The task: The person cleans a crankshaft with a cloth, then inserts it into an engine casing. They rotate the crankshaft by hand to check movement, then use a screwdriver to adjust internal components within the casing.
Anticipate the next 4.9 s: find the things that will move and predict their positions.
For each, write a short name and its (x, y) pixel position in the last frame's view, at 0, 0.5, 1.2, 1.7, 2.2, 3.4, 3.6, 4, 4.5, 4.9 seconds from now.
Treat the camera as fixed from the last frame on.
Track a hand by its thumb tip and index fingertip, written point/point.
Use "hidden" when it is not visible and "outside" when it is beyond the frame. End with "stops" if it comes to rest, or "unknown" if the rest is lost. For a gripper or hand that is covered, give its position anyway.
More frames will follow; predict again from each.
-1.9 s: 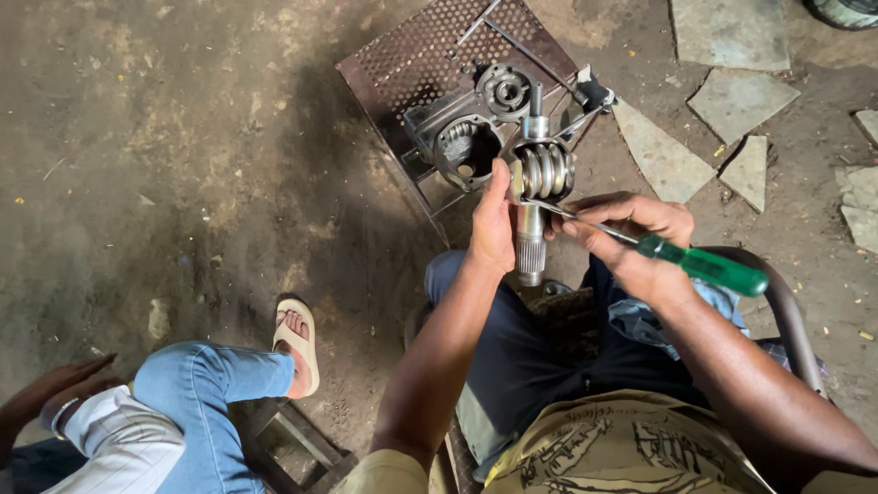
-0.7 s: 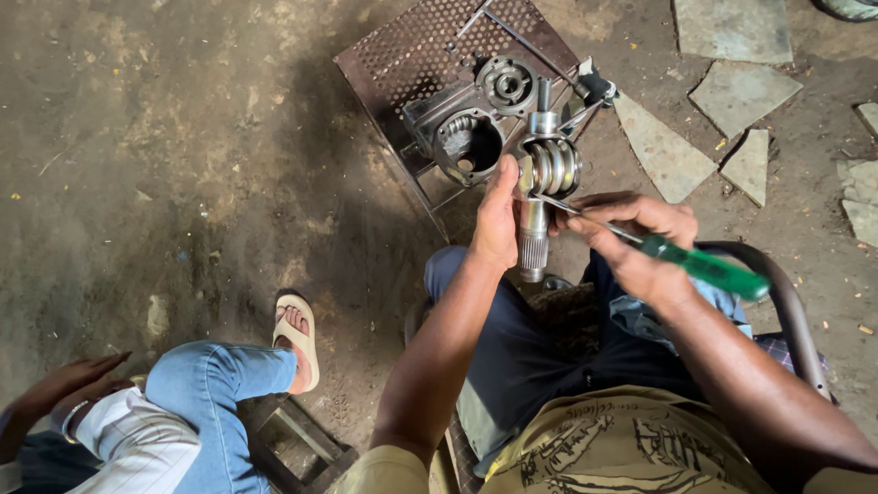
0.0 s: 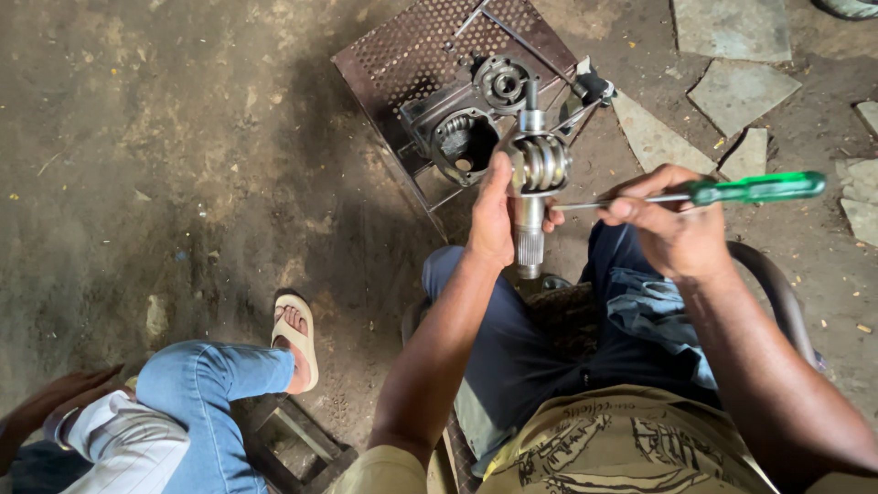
steel crankshaft with roller and splined end: (532, 180) (526, 186) (515, 180) (504, 172) (492, 178) (501, 195) (507, 184) (559, 169) (549, 163) (542, 163)
green-handled screwdriver: (690, 195) (853, 270) (800, 461) (768, 296) (543, 8) outside stops
light blue cloth: (656, 313) (656, 313) (656, 313) (656, 313) (656, 313) (656, 313) (656, 313) (656, 313) (656, 313) (721, 320)
left hand: (494, 160)/(540, 159) (484, 155)/(549, 165) (474, 153)/(536, 169) (457, 152)/(526, 146) (449, 157)/(512, 162) (461, 175)/(513, 169) (467, 161)/(522, 159) (513, 144)/(570, 153) (500, 137)/(555, 141) (500, 138)/(552, 145)
right hand: (621, 206)/(632, 199) (693, 244)/(697, 234) (736, 418)/(740, 407) (733, 285)/(727, 273) (597, 107)/(597, 77) (595, 84)/(591, 57) (669, 169)/(673, 142) (700, 255)/(707, 209) (746, 266)/(752, 220) (727, 282)/(726, 264)

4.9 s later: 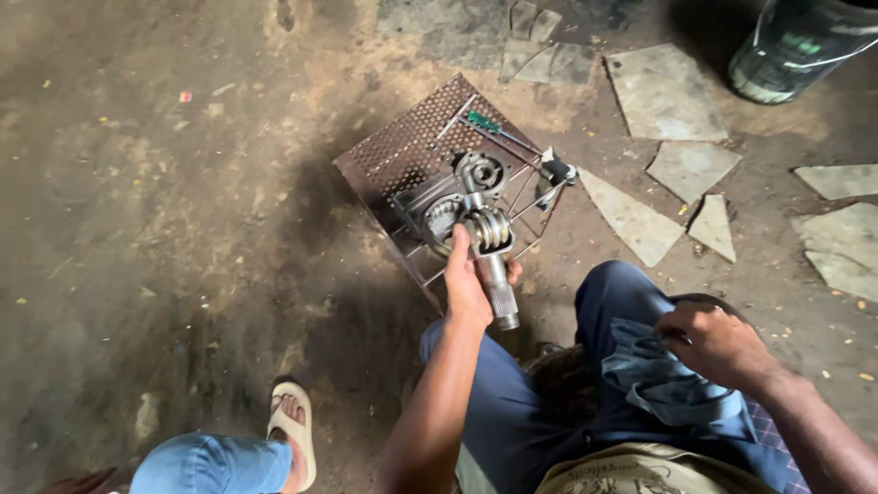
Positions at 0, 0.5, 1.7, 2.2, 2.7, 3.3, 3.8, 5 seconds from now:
steel crankshaft with roller and splined end: (490, 247) (489, 251) (515, 262) (518, 265) (528, 268) stops
light blue cloth: (664, 376) (644, 343) (639, 315) (613, 314) (631, 370) (646, 332) stops
left hand: (454, 230)/(496, 234) (455, 236)/(503, 235) (483, 243)/(524, 251) (490, 245)/(527, 249) (513, 263)/(530, 241) (511, 261)/(521, 234) (512, 262)/(522, 231) (502, 254)/(530, 249)
right hand: (660, 340)/(657, 324) (693, 289)/(687, 279) (673, 243)/(669, 242) (641, 298)/(616, 264) (553, 274)/(555, 262) (541, 290)/(542, 276) (538, 288)/(539, 278) (541, 288)/(550, 278)

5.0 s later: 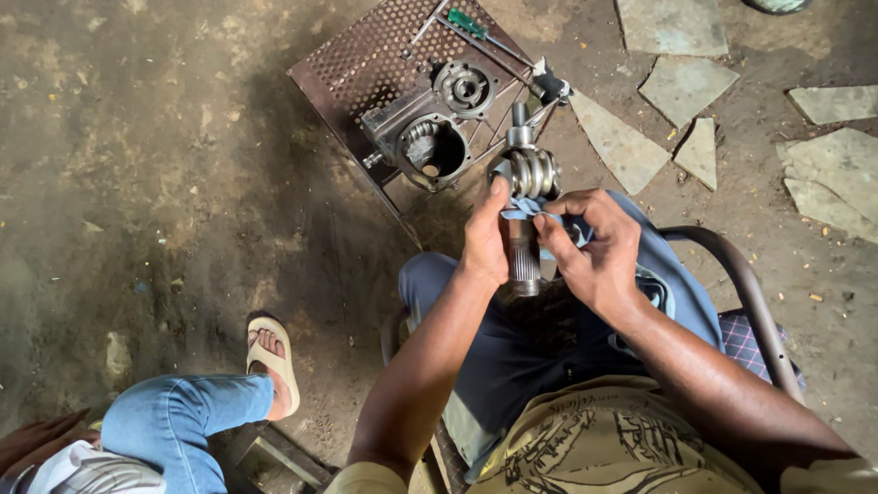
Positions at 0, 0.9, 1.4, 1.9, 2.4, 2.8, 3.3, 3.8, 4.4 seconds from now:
left hand: (495, 180)/(528, 173) (506, 185)/(524, 157) (501, 182)/(518, 159) (508, 187)/(519, 154) (511, 199)/(523, 156) (510, 188)/(531, 172) (497, 183)/(534, 192) (497, 182)/(525, 181) (515, 206)/(510, 164)
right hand: (541, 222)/(552, 210) (534, 213)/(546, 207) (528, 222)/(528, 206) (529, 220)/(540, 205) (531, 219)/(548, 147) (527, 218)/(547, 200) (545, 221)/(556, 200) (532, 211)/(536, 196) (544, 210)/(553, 199)

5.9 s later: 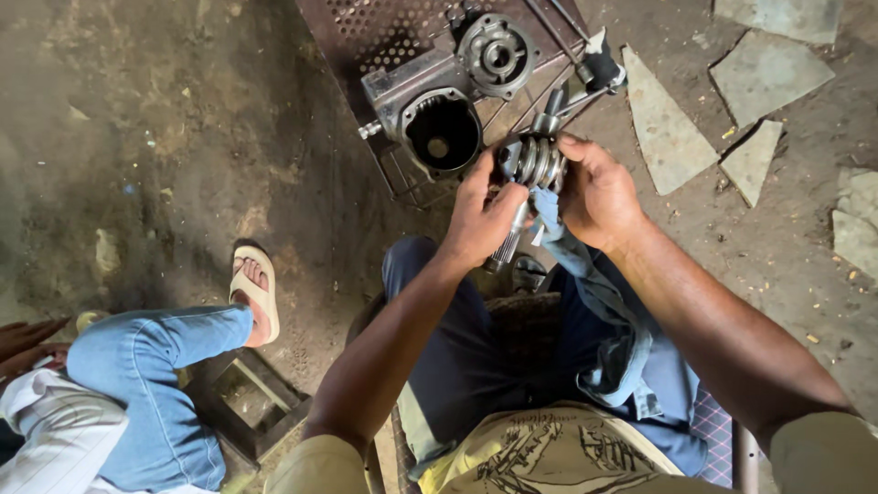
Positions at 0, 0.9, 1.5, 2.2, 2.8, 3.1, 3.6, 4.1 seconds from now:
steel crankshaft with roller and splined end: (530, 176) (524, 177) (541, 185) (552, 177) (560, 184) (564, 183) (575, 176) (569, 174)
light blue cloth: (604, 299) (603, 305) (611, 300) (614, 305) (613, 307) (609, 307) (569, 285) (532, 263)
left hand: (522, 185)/(517, 143) (521, 191)/(502, 137) (534, 213)/(510, 138) (556, 215)/(513, 179) (574, 219)/(533, 202) (534, 211)/(518, 209) (486, 204)/(472, 207) (539, 200)/(541, 180)
right hand: (566, 140)/(533, 147) (550, 164)/(528, 145) (558, 158)/(535, 146) (563, 159)/(553, 142) (588, 135)/(574, 144) (593, 133)/(580, 141) (603, 126)/(592, 134) (599, 125)/(571, 132)

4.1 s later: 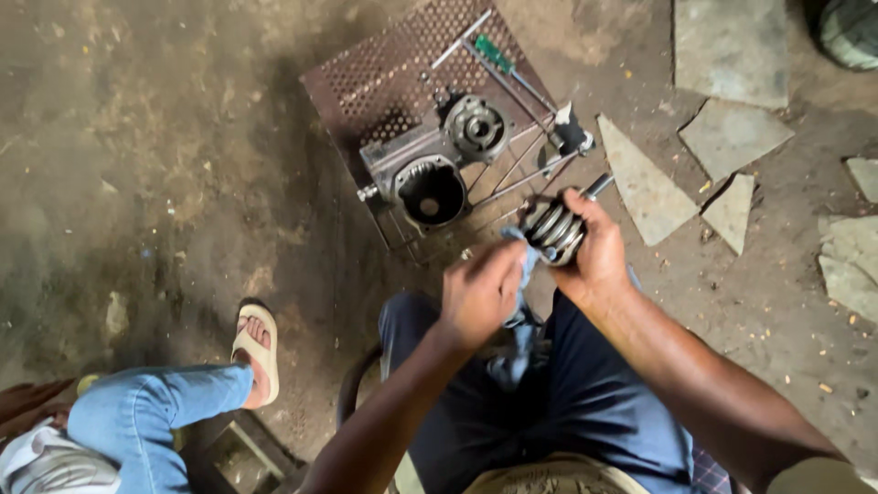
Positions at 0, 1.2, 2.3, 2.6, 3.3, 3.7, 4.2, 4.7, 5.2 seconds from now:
steel crankshaft with roller and splined end: (550, 235) (564, 226) (566, 215) (561, 226) (546, 256) (552, 255) (553, 236) (581, 206) (578, 211)
light blue cloth: (519, 316) (502, 305) (438, 297) (457, 270) (527, 305) (542, 325) (505, 266) (463, 346) (487, 274)
left hand: (522, 258)/(522, 241) (460, 251)/(460, 269) (410, 298)/(419, 274) (476, 310)/(470, 272) (532, 305)/(540, 284) (545, 295)/(552, 274) (517, 297)/(513, 259) (444, 315)/(434, 294) (519, 283)/(481, 260)
right hand: (572, 193)/(549, 199) (591, 182)/(576, 183) (594, 170)/(576, 169) (583, 183)/(569, 182) (558, 218)/(542, 206) (567, 218)/(546, 204) (578, 198)/(566, 184) (625, 160)/(606, 154) (624, 171)/(605, 167)

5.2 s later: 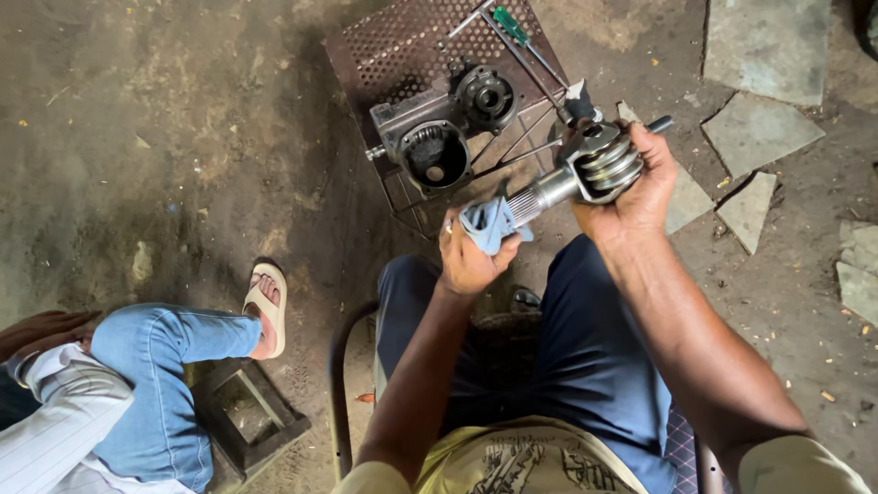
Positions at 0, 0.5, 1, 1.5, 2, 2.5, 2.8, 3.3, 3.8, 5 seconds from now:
steel crankshaft with roller and splined end: (587, 170) (593, 169) (590, 174) (607, 164) (610, 158) (609, 164) (604, 163) (599, 163) (596, 166) (579, 189)
light blue cloth: (490, 224) (513, 222) (507, 249) (476, 236) (456, 242) (456, 311) (463, 293) (514, 233) (510, 237) (487, 251)
left hand: (520, 236)/(485, 210) (489, 192)/(491, 193) (490, 190)/(508, 199) (446, 224)/(457, 217) (417, 177)/(421, 186) (438, 275)/(459, 280) (461, 272)/(477, 273) (533, 223)/(511, 208) (499, 206)/(503, 204) (506, 242)/(508, 230)
right hand: (637, 129)/(620, 126) (650, 132)/(634, 125) (634, 148)/(624, 131) (669, 127)/(648, 121) (665, 117)/(648, 114) (666, 126)/(649, 121) (658, 125)/(643, 120) (652, 125)/(634, 122) (643, 127)/(632, 116) (613, 145)/(589, 138)

